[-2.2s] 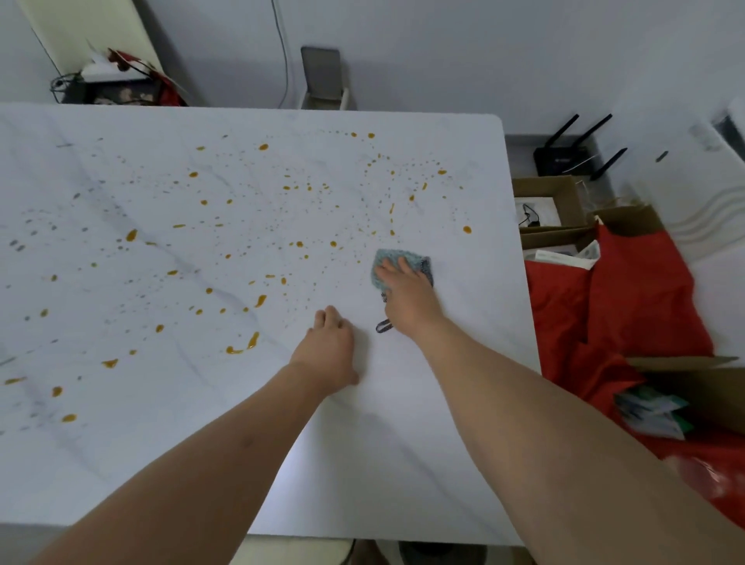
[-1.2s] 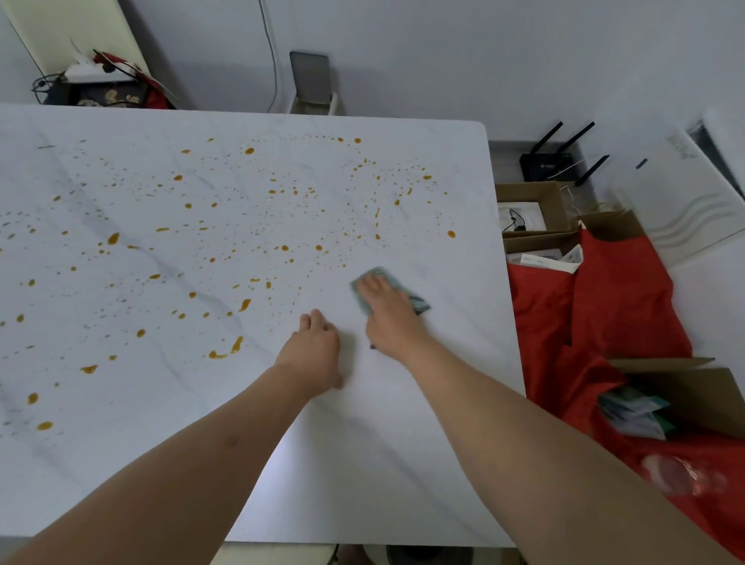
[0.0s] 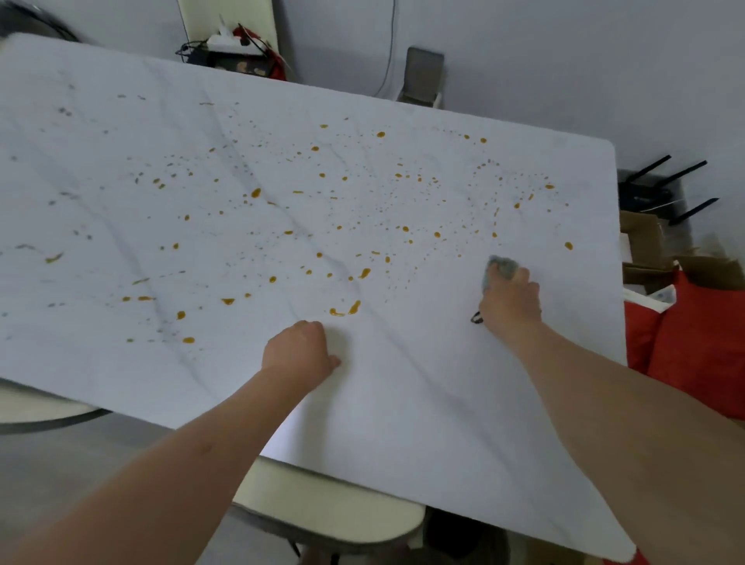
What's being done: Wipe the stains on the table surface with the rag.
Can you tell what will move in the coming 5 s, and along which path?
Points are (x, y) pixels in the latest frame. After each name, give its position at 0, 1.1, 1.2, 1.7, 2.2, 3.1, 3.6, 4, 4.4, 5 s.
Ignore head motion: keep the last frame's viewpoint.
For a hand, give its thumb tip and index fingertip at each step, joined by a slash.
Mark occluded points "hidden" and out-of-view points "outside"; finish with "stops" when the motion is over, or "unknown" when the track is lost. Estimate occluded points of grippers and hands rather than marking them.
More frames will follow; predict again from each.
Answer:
blue-green cleaning rag with loop: (499, 271) (284, 305) (288, 303) (407, 292) (430, 304) (442, 293) (345, 304) (359, 303) (230, 321) (161, 310)
left hand: (338, 356)/(315, 345) (278, 394)/(249, 359) (278, 394)/(247, 358) (278, 395)/(245, 352) (278, 395)/(243, 349) (278, 394)/(247, 355) (277, 396)/(250, 362) (263, 379)/(242, 350) (150, 395)/(129, 383) (135, 405)/(100, 382)
right hand: (491, 296)/(495, 267) (281, 336)/(279, 302) (294, 337)/(282, 302) (408, 317)/(401, 291) (428, 306)/(440, 281) (434, 326)/(437, 298) (361, 315)/(353, 301) (352, 332)/(364, 304) (229, 353)/(237, 324) (169, 326)/(163, 310)

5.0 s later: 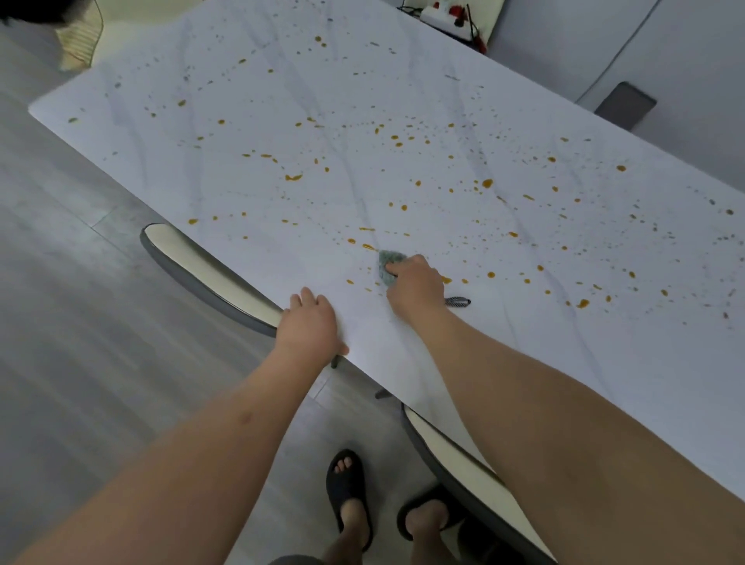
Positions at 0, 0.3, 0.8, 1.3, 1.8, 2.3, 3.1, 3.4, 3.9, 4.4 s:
blue-green cleaning rag with loop: (391, 266) (345, 275) (441, 345) (420, 296) (362, 325) (471, 402) (576, 415) (529, 418) outside outside
left hand: (344, 344)/(317, 309) (344, 343)/(316, 309) (344, 338)/(347, 331) (332, 326)/(339, 319) (335, 339)/(345, 339) (411, 377)/(419, 381) (456, 393)/(448, 378) (498, 402)/(489, 386) (610, 405)/(606, 391) (688, 378)/(679, 355)
right hand: (397, 284)/(387, 265) (362, 281)/(343, 276) (453, 350)/(448, 362) (442, 300)/(416, 295) (373, 335)/(357, 341) (490, 408)/(474, 410) (582, 428)/(577, 398) (548, 453)/(539, 430) outside outside

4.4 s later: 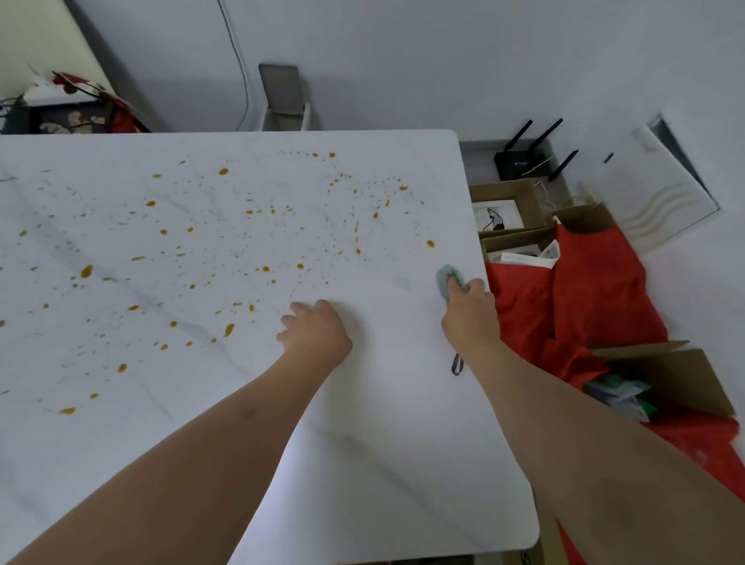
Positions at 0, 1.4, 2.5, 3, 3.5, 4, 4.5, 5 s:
blue-green cleaning rag with loop: (449, 281) (380, 243) (386, 242) (299, 290) (287, 273) (314, 285) (205, 324) (319, 259)
left hand: (330, 340)/(320, 321) (338, 339)/(327, 324) (342, 332)/(316, 316) (291, 370)/(237, 365) (248, 388)/(179, 397) (251, 388)/(184, 400) (247, 386)/(175, 392) (248, 390)/(170, 390)
right hand: (455, 306)/(454, 276) (375, 265)/(380, 248) (388, 260)/(386, 244) (311, 309)/(299, 295) (290, 295)/(286, 277) (321, 282)/(310, 276) (234, 358)/(204, 338) (332, 279)/(321, 272)

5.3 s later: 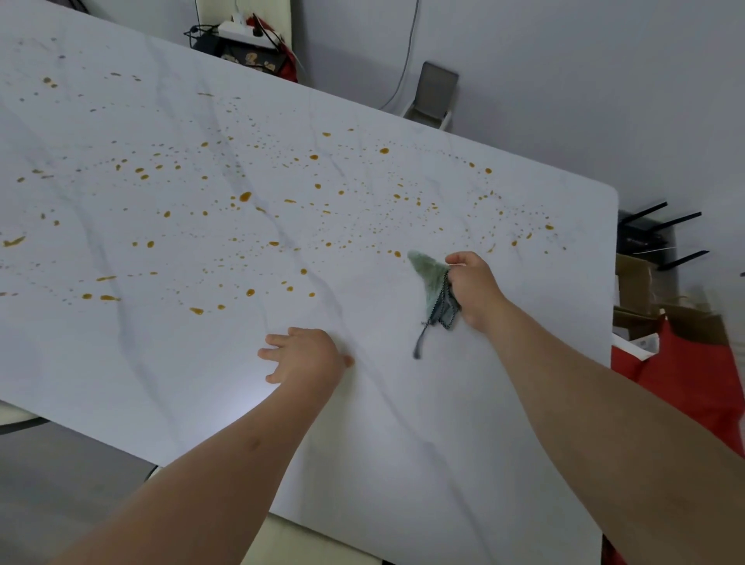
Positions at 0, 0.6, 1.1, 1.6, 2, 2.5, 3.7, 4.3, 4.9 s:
blue-green cleaning rag with loop: (435, 288) (406, 284) (456, 241) (453, 256) (456, 265) (443, 245) (303, 307) (372, 275) (389, 265)
left hand: (350, 360)/(285, 334) (350, 358)/(284, 337) (349, 361)/(294, 344) (349, 359)/(291, 342) (348, 362)/(286, 336) (348, 361)/(284, 334) (232, 363)/(192, 365) (228, 366)/(197, 362) (225, 367)/(197, 360)
right hand: (455, 278)/(443, 263) (420, 308)/(415, 276) (478, 258)/(468, 248) (452, 286)/(446, 267) (455, 282)/(467, 260) (443, 263)/(450, 245) (304, 293)/(302, 289) (399, 266)/(383, 257) (410, 264)/(408, 258)

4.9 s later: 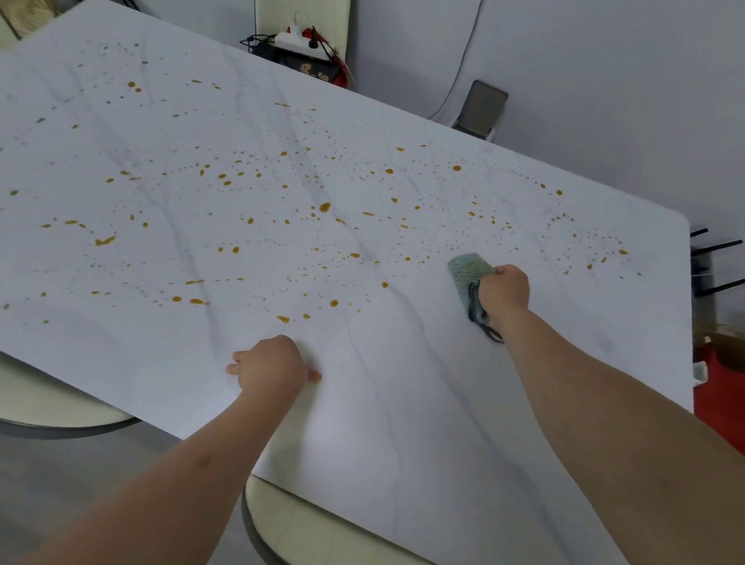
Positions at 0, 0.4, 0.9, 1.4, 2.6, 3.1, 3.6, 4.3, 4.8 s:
blue-green cleaning rag with loop: (470, 283) (474, 277) (397, 282) (296, 294) (230, 331) (368, 300) (266, 317) (252, 332) (353, 292)
left hand: (311, 377)/(282, 368) (312, 378)/(282, 368) (312, 380)/(281, 369) (240, 369)/(213, 364) (231, 391)/(194, 370) (227, 396)/(195, 375) (224, 396)/(194, 375) (214, 387)/(195, 374) (227, 395)/(194, 376)
right hand: (495, 284)/(490, 277) (472, 290)/(482, 276) (409, 311)/(401, 294) (299, 323)/(298, 310) (235, 365)/(226, 322) (374, 320)/(377, 292) (264, 370)/(251, 329) (257, 377)/(245, 343) (339, 323)/(349, 291)

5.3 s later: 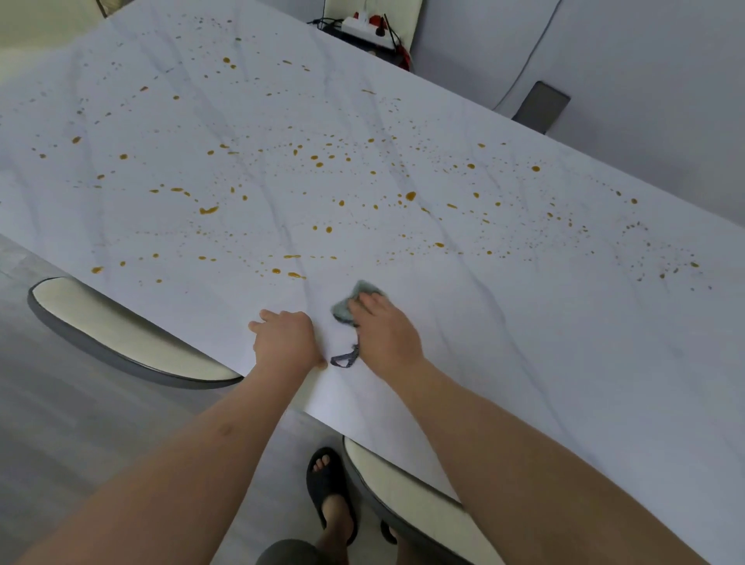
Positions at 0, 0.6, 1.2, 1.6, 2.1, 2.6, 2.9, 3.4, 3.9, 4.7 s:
blue-green cleaning rag with loop: (355, 302) (388, 277) (289, 250) (296, 272) (324, 259) (283, 272) (357, 252) (458, 239) (552, 238) (675, 266)
left hand: (318, 363)/(294, 345) (294, 326)/(248, 312) (270, 344)/(222, 317) (270, 342)/(222, 318) (270, 342)/(225, 320) (268, 345)/(223, 321) (276, 321)/(244, 278) (435, 300)/(413, 271) (535, 298)/(503, 266) (629, 317)/(580, 265)
right hand: (361, 332)/(354, 309) (396, 297)/(390, 280) (303, 248)/(296, 238) (312, 317)/(292, 286) (336, 256)/(322, 245) (299, 312)/(287, 281) (369, 273)/(362, 252) (474, 265)/(462, 246) (565, 267)/(553, 243) (681, 297)/(677, 270)

